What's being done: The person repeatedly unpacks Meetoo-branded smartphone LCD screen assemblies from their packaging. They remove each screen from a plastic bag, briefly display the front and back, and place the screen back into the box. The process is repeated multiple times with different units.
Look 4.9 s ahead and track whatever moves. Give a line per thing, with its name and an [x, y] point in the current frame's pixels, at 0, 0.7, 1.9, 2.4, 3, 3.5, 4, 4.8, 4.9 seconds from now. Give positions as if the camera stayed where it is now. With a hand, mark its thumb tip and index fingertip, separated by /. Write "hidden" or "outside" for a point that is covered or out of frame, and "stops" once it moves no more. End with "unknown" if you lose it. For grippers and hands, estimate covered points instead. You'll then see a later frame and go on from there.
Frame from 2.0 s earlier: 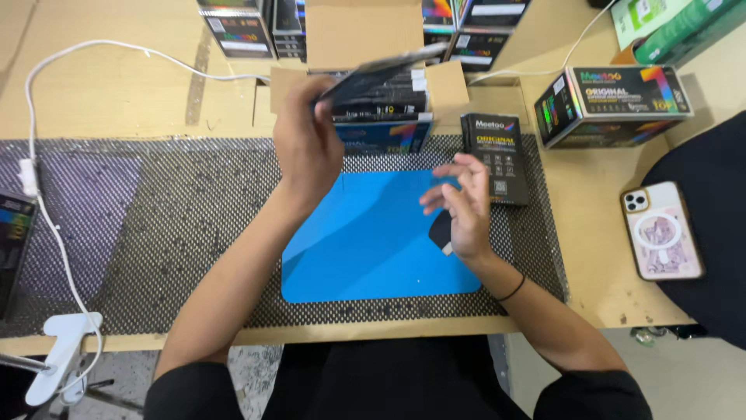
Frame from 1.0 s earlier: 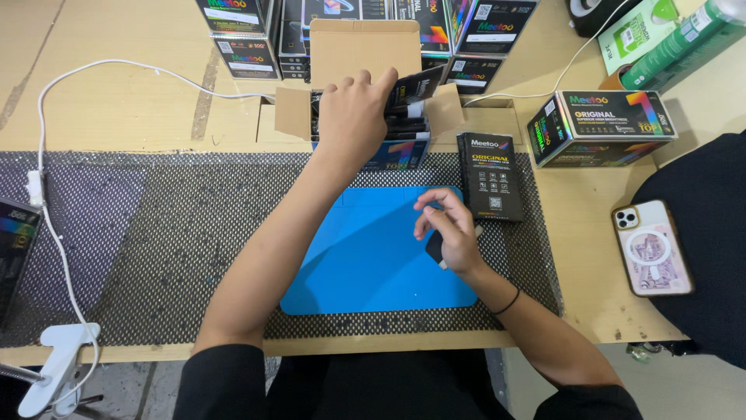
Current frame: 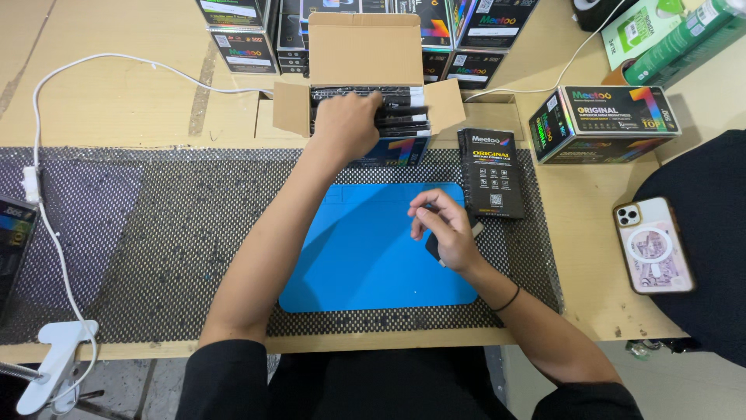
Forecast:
black Meetoo screen pouch: [379, 94] [362, 95] stops
black Meetoo screen pouch: [494, 173] [494, 173] [439, 209] [377, 211] [355, 210] stops
phone LCD screen with flex cable: hidden hidden hidden hidden [456, 176] [431, 230] [393, 176] [419, 162] [419, 162]
left hand: [356, 125]/[376, 105] [393, 233]/[399, 211] [428, 278]/[398, 178] [388, 236]/[394, 174] [373, 236]/[392, 179] [411, 248]/[419, 227] [390, 212]/[385, 182] [401, 242]/[417, 233] [395, 240]/[415, 246]
right hand: [421, 208]/[411, 204] [399, 231]/[400, 227] [396, 232]/[419, 181] [434, 197]/[421, 196] [492, 152]/[476, 162] [437, 195]/[432, 199] [410, 219]/[402, 209] [431, 212]/[420, 201] [431, 213]/[420, 202]

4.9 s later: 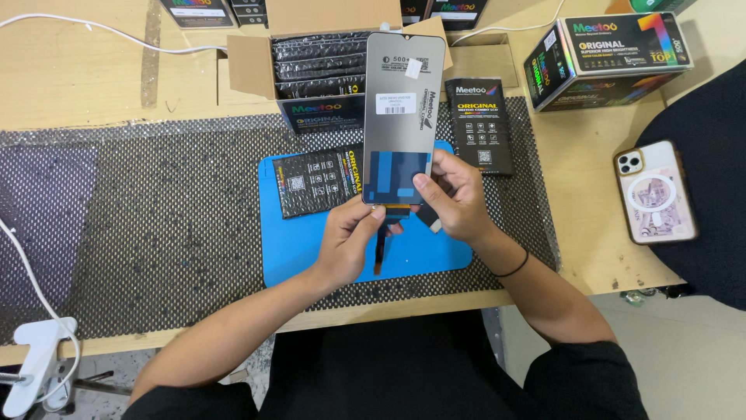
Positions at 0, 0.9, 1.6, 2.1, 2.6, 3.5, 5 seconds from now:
phone LCD screen with flex cable: [401, 119] [395, 125] [396, 126] [396, 126] [397, 128] [401, 127] [431, 98]
left hand: [380, 209]/[402, 213] [378, 212]/[400, 230] [385, 218]/[401, 229] [378, 213]/[402, 224] [378, 214]/[404, 224] [378, 215]/[398, 236] [396, 214]/[407, 197]
right hand: [418, 176]/[405, 164] [417, 173]/[403, 162] [417, 175]/[404, 164] [414, 178]/[401, 164] [414, 178]/[401, 164] [419, 182]/[407, 169] [438, 156]/[429, 155]

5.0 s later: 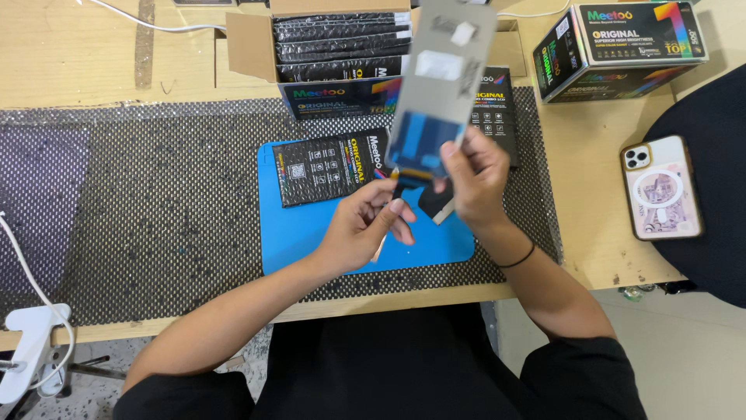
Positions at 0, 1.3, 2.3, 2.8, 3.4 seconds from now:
phone LCD screen with flex cable: [441, 84] [428, 92] [383, 131] [365, 179] [369, 175]
left hand: [401, 205]/[412, 187] [427, 279]/[432, 275] [398, 205]/[416, 210] [398, 226]/[386, 214] [396, 213]/[387, 207]
right hand: [445, 146]/[436, 145] [440, 138]/[431, 127] [420, 170]/[401, 164] [405, 193]/[386, 210] [412, 189]/[395, 202]

